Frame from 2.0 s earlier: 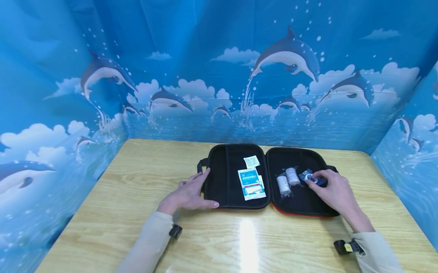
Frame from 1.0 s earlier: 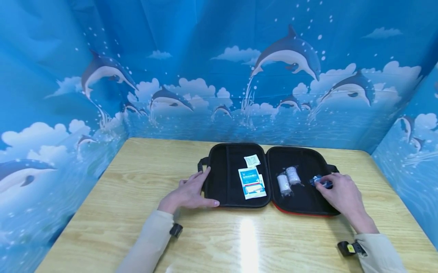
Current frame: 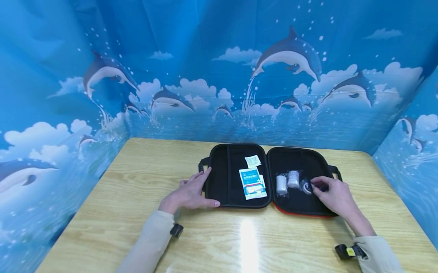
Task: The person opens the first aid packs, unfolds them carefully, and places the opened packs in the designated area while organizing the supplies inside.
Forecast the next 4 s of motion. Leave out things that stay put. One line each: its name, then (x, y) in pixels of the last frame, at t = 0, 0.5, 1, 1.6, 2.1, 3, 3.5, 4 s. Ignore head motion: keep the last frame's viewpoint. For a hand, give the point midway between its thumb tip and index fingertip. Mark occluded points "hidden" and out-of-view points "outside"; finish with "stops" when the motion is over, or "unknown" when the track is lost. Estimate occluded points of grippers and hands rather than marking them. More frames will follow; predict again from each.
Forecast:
tape roll in clear wrapper: (308, 187) (306, 186) (308, 186) (299, 180) (296, 180) (299, 180) (294, 181) (298, 181)
right hand: (312, 185) (314, 181) (316, 182) (304, 175) stops

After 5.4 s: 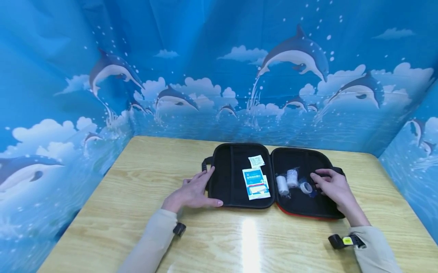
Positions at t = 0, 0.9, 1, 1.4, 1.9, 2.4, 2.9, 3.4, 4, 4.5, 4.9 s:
tape roll in clear wrapper: (307, 188) (307, 196) stops
right hand: (313, 172) (311, 180) (311, 180) (312, 180) (305, 178) (286, 181) (291, 188) (320, 189) (333, 195) stops

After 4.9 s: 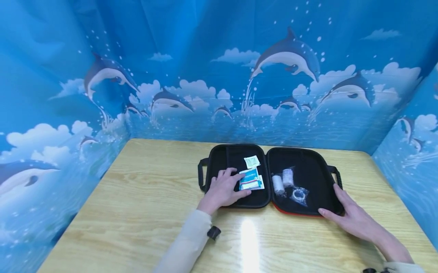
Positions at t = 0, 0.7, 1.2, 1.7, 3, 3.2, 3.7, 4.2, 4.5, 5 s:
large blue bandage packet: (250, 179) (236, 177) (230, 181) (223, 174) (225, 179) (229, 181) (237, 185) (244, 185) (250, 184) (250, 186)
left hand: (247, 182) (233, 178) (231, 174) (218, 168) (217, 177) (220, 179) (230, 180) (231, 178) (233, 174) (231, 169)

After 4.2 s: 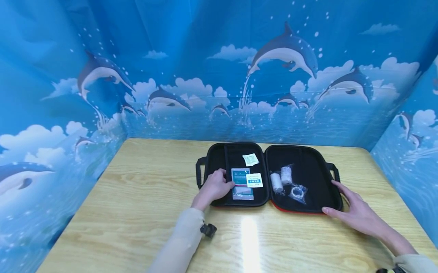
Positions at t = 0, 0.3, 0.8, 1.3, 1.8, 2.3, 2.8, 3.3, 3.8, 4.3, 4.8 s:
small white wipe packet with blue label: (255, 180) (255, 180) (255, 180) (255, 180) (254, 180) (252, 179) (249, 176) (238, 174) (226, 171) (218, 173) (221, 176)
left hand: (229, 176) (231, 172) (229, 167) (250, 176) (252, 180) (248, 177) (244, 176) (232, 174) (221, 171) (213, 171) (217, 174)

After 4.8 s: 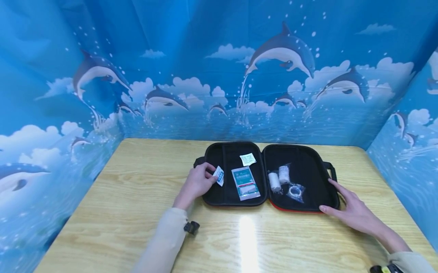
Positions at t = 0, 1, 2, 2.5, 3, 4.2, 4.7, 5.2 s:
small white wipe packet with blue label: (219, 176) (230, 179) (235, 181) stops
left hand: (215, 173) (224, 175) (231, 173) (229, 165) (242, 159) (246, 159) (247, 159) (247, 155)

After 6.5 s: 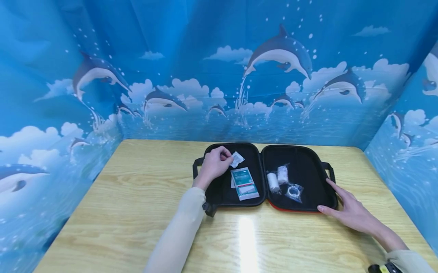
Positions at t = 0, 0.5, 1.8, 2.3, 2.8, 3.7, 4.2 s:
small white sachet with green print: (236, 159) (221, 160) (217, 163) (220, 162) (229, 167) (237, 167) (239, 167)
left hand: (231, 157) (216, 159) (212, 161) (215, 159) (223, 163) (228, 161) (228, 162)

